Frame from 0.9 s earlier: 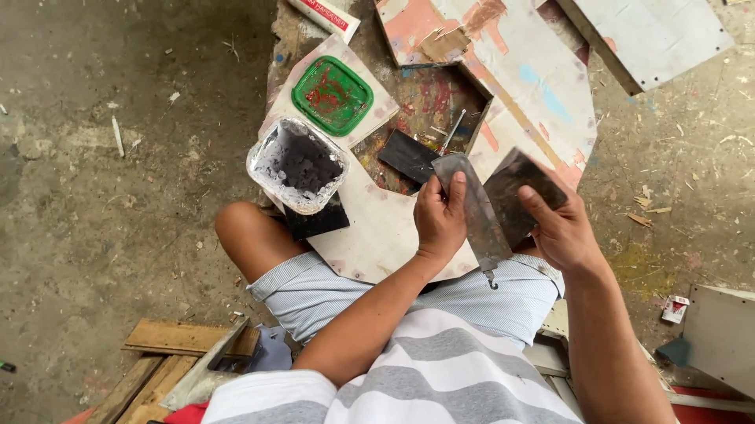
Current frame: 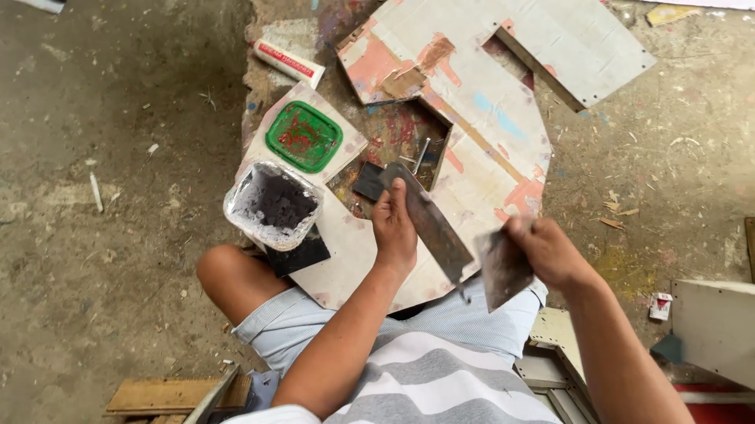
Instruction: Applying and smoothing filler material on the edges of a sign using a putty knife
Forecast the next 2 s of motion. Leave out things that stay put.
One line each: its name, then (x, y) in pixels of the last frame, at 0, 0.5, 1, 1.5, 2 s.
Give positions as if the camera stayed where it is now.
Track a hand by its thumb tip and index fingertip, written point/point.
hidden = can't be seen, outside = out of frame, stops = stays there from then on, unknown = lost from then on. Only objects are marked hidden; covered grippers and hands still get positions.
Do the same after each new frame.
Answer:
long narrow metal putty blade: (429, 224) (420, 218) (423, 195) (439, 201) (415, 229)
wide rectangular metal scraper: (504, 267) (488, 286) (499, 236) (465, 235) (584, 217)
left hand: (403, 181)/(415, 207) (390, 170)/(406, 180) (389, 182)/(395, 181) (420, 191)/(427, 197) (401, 197)/(407, 203)
right hand: (507, 217)/(494, 247) (479, 235)/(471, 252) (517, 221)/(514, 219) (473, 214)/(472, 210) (613, 211)/(609, 184)

